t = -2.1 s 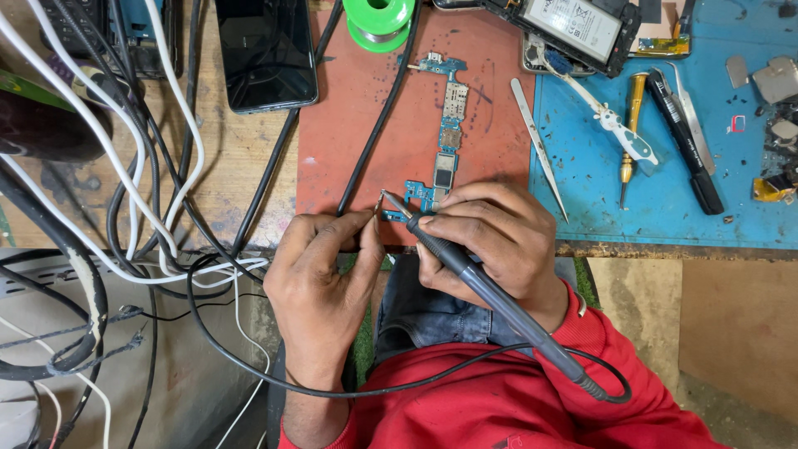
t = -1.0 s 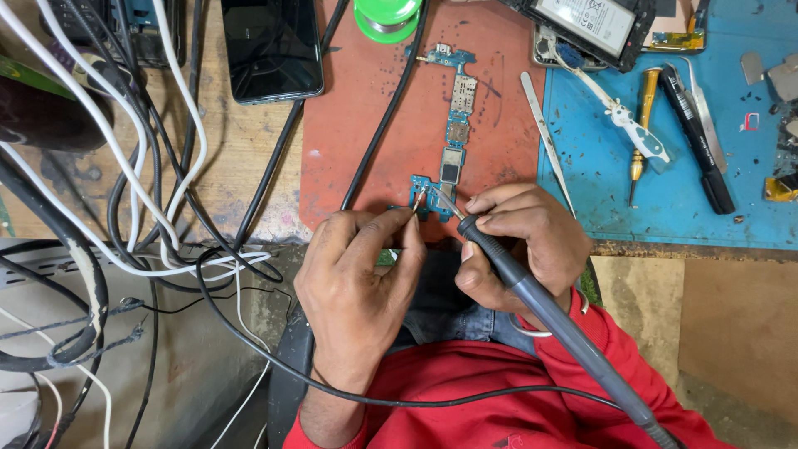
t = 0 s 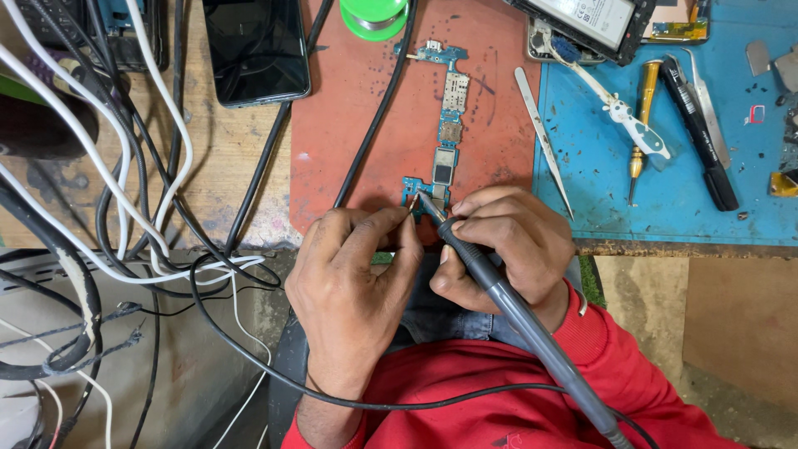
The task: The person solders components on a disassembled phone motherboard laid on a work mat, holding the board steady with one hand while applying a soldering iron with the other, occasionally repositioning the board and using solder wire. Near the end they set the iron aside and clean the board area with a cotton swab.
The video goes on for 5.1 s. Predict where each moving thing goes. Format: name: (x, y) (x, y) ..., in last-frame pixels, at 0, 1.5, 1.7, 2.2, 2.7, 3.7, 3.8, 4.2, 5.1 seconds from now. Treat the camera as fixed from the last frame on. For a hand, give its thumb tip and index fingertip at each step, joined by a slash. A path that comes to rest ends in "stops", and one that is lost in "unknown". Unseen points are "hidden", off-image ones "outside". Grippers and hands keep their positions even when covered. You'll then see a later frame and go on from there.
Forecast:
grey soldering iron: (514, 308) (514, 312) (513, 310) (515, 313) (518, 311) (522, 313) (535, 315) (559, 297) (543, 302)
thin cotton swab stick: (410, 208) (415, 215) (415, 213) (414, 216) (413, 217) (399, 211) (400, 211) (395, 209) (387, 208)
left hand: (410, 224)/(399, 213) (413, 232)/(406, 218) (412, 232)/(405, 217) (412, 233)/(404, 219) (410, 233)/(399, 223) (399, 229)/(386, 221) (397, 228)/(384, 219) (393, 227)/(381, 218) (385, 226)/(372, 217)
right hand: (430, 253)/(465, 227) (434, 247)/(463, 231) (437, 245)/(464, 229) (432, 251)/(464, 230) (438, 245)/(468, 228) (438, 250)/(471, 227) (444, 244)/(476, 219) (445, 240)/(479, 207) (437, 238)/(465, 211)

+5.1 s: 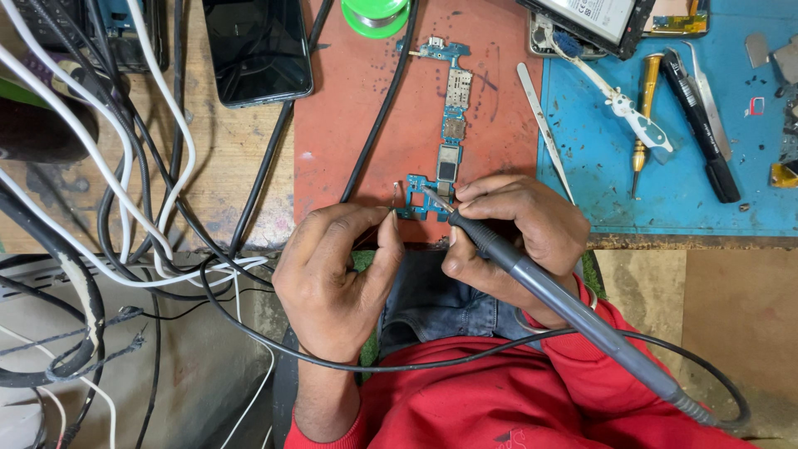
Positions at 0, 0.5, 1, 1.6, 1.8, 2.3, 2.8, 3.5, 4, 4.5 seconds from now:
grey soldering iron: (551, 294) (547, 296) (556, 299) (552, 298) (551, 297) (552, 297) (568, 279) (562, 282) stops

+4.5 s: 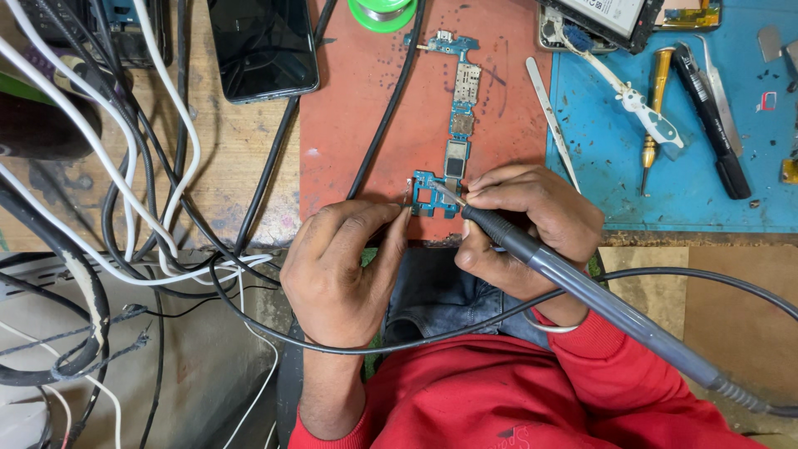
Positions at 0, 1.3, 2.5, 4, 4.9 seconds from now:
grey soldering iron: (574, 282) (593, 278) (575, 286) (551, 299) (551, 303)
thin cotton swab stick: (409, 200) (411, 200) (425, 195) (424, 203) (426, 206)
left hand: (404, 218)/(393, 208) (404, 218)/(393, 208) (418, 217)/(414, 198) (419, 230)/(417, 206) (420, 225)/(417, 206)
right hand: (449, 238)/(480, 196) (462, 221)/(495, 182) (452, 217)/(485, 191) (452, 213)/(483, 200) (454, 214)/(483, 199)

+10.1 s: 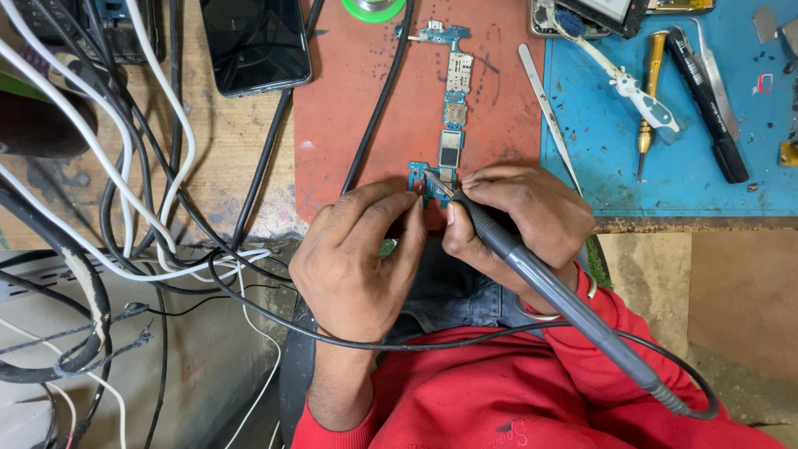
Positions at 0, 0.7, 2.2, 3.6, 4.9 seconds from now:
thin cotton swab stick: (420, 192) (411, 199) stops
left hand: (416, 208)/(409, 192) (408, 215)/(398, 202) (406, 215)/(397, 207) stops

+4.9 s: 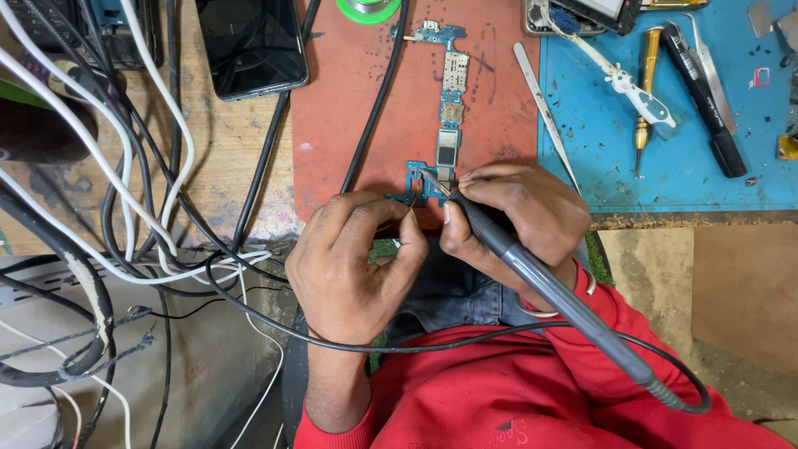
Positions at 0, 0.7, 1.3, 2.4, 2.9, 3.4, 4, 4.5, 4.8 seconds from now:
grey soldering iron: (540, 277) (544, 280) (545, 280) (546, 286) (552, 276) (568, 264) (582, 258) (564, 251) (560, 239)
thin cotton swab stick: (410, 205) (412, 205) (413, 209) (414, 217) (397, 219) (332, 175) (287, 138) stops
left hand: (411, 219)/(398, 211) (412, 219)/(400, 211) (409, 221)/(397, 214) (411, 224)/(399, 220) (393, 220)/(377, 221) (363, 156)/(327, 126) (385, 200)/(365, 188) (396, 194)/(382, 180) (396, 195)/(379, 180)
right hand: (444, 201)/(471, 186) (447, 203)/(473, 187) (446, 206)/(473, 190) (447, 211)/(472, 195) (471, 202)/(500, 181) (486, 201)/(517, 168) (455, 214)/(482, 172) (444, 214)/(474, 168) (469, 186)/(493, 152)

